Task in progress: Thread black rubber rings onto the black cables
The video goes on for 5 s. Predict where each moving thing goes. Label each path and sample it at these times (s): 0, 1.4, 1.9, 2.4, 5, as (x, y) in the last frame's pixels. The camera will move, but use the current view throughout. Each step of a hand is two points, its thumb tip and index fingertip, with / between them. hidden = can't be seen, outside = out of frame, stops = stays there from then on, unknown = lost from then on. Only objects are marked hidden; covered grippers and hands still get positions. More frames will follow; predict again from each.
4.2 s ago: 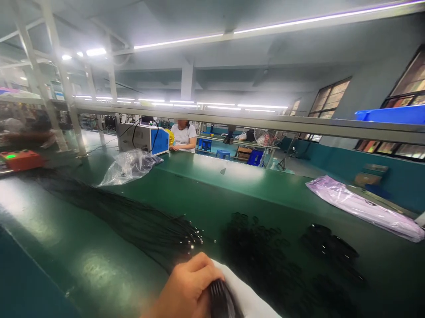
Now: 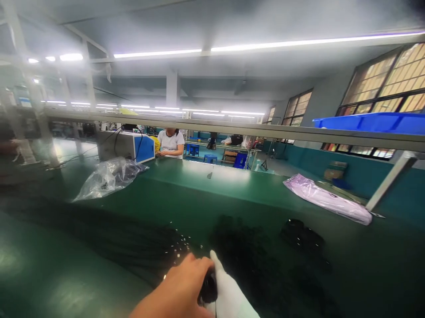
black cable: (209, 287) (213, 283) (205, 277) (204, 280) hidden
left hand: outside/(213, 278) (199, 268)/(212, 263) (204, 269)/(210, 258) (193, 265)/(206, 263) (123, 238)/(122, 238)
right hand: (199, 305)/(199, 255) (217, 272)/(200, 273) (212, 255)/(193, 269) (202, 297)/(194, 270) unknown

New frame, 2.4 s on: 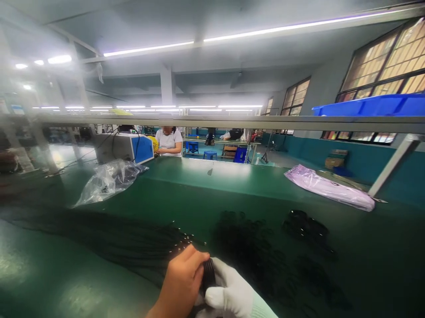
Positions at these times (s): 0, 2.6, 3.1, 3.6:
black cable: hidden (125, 244) (143, 241) (224, 316)
left hand: (196, 264)/(210, 261) (125, 241)/(125, 242) (131, 236)/(140, 238) (208, 281)/(210, 296)

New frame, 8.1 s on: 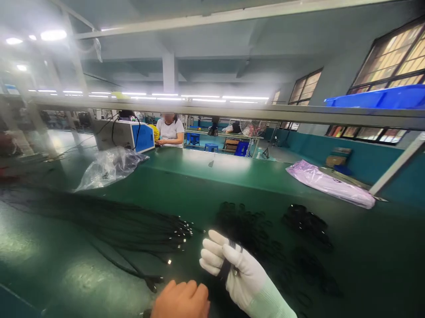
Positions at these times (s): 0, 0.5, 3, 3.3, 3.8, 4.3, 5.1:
black cable: (226, 262) (206, 285) (214, 288) (208, 285) (208, 290) (209, 285) (253, 244)
right hand: (225, 245)/(214, 236) (202, 314)/(194, 299) unknown

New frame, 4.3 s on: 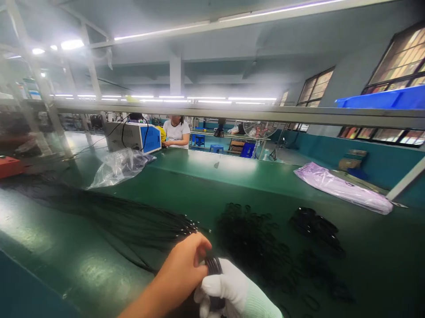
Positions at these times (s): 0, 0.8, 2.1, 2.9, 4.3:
black cable: (214, 281) (259, 244) (234, 256) (235, 262) (218, 265)
black rubber ring: hidden hidden (212, 258) (220, 273) hidden
left hand: (205, 267)/(210, 254) (210, 248)/(216, 250) (200, 284)/(219, 256) (210, 269)/(210, 278) (219, 265)/(212, 267)
right hand: (205, 287)/(198, 285) (259, 230)/(244, 229) (220, 280)/(212, 247) (228, 294)/(221, 259) (214, 289)/(202, 255)

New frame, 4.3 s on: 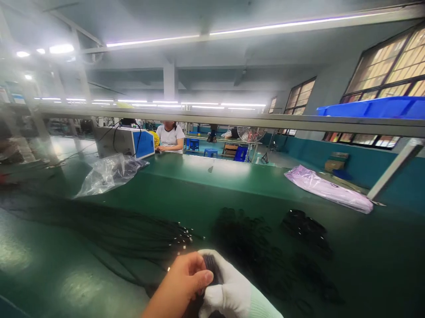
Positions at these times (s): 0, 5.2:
black cable: (212, 274) (353, 251)
left hand: (213, 274)/(205, 276) (211, 291)/(198, 293)
right hand: (206, 300)/(195, 264) (215, 284)/(199, 285)

